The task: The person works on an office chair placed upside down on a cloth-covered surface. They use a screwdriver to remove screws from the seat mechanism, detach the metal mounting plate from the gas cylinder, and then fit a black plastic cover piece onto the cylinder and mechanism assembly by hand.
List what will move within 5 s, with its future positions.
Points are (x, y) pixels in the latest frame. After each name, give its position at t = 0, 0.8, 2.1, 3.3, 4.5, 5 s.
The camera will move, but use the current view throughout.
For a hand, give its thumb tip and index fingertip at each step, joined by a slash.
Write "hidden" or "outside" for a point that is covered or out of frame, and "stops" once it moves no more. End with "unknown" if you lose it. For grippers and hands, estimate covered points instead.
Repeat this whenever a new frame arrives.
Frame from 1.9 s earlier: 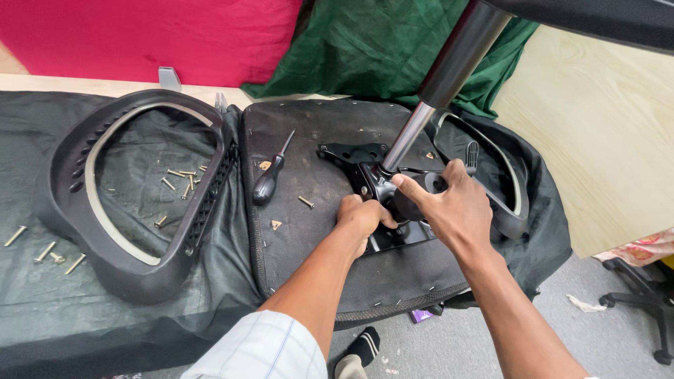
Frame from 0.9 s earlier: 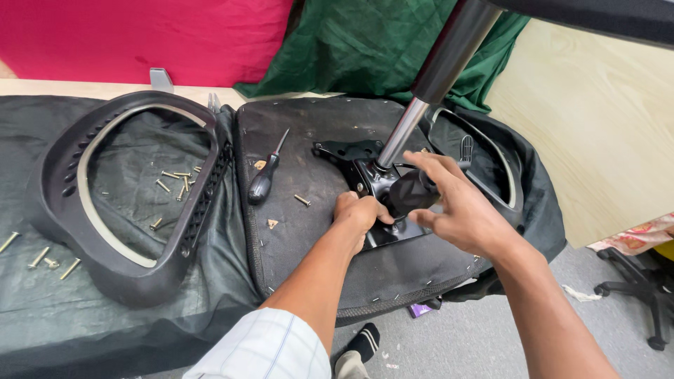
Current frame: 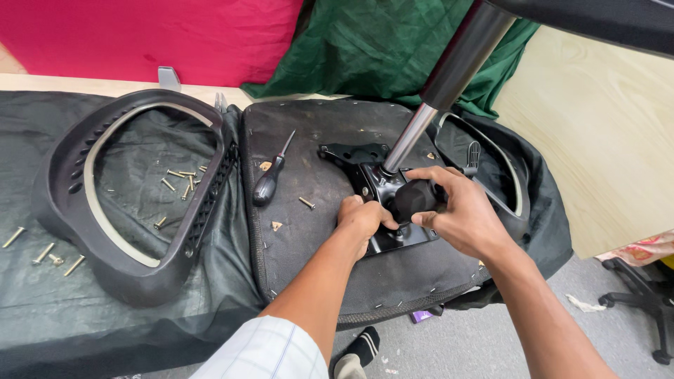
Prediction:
right hand: (413, 222)/(410, 176) (412, 222)/(410, 178) (391, 204)/(429, 176) (402, 201)/(415, 174) (410, 192)/(416, 175) (410, 184)/(414, 171)

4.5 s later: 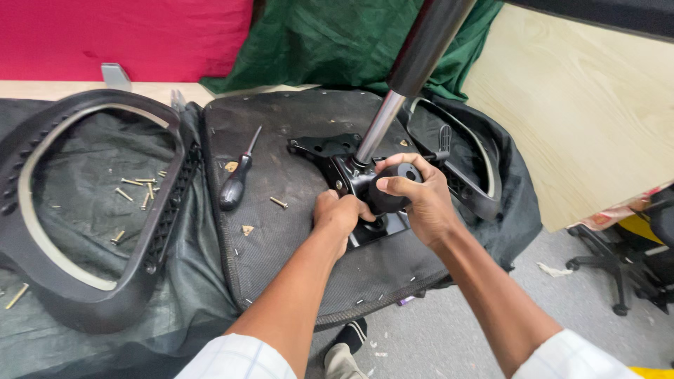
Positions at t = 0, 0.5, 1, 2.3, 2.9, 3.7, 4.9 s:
right hand: (384, 184)/(390, 166) (384, 175)/(388, 162) (384, 204)/(383, 168) (371, 178)/(393, 163) (375, 194)/(382, 168) (378, 203)/(379, 175) (373, 178)/(386, 167)

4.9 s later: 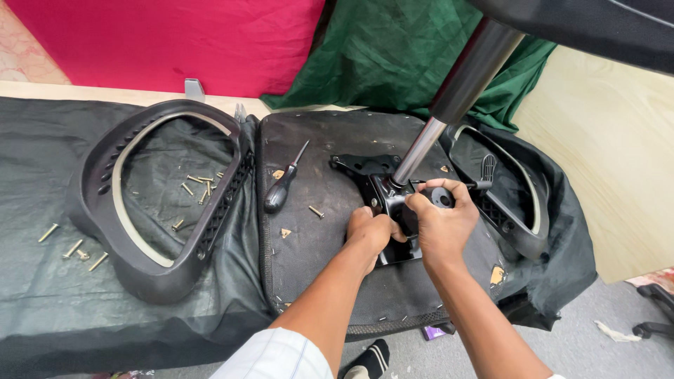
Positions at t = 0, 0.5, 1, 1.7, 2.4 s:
right hand: (410, 196)/(425, 186) (419, 216)/(419, 197) (417, 204)/(425, 192) stops

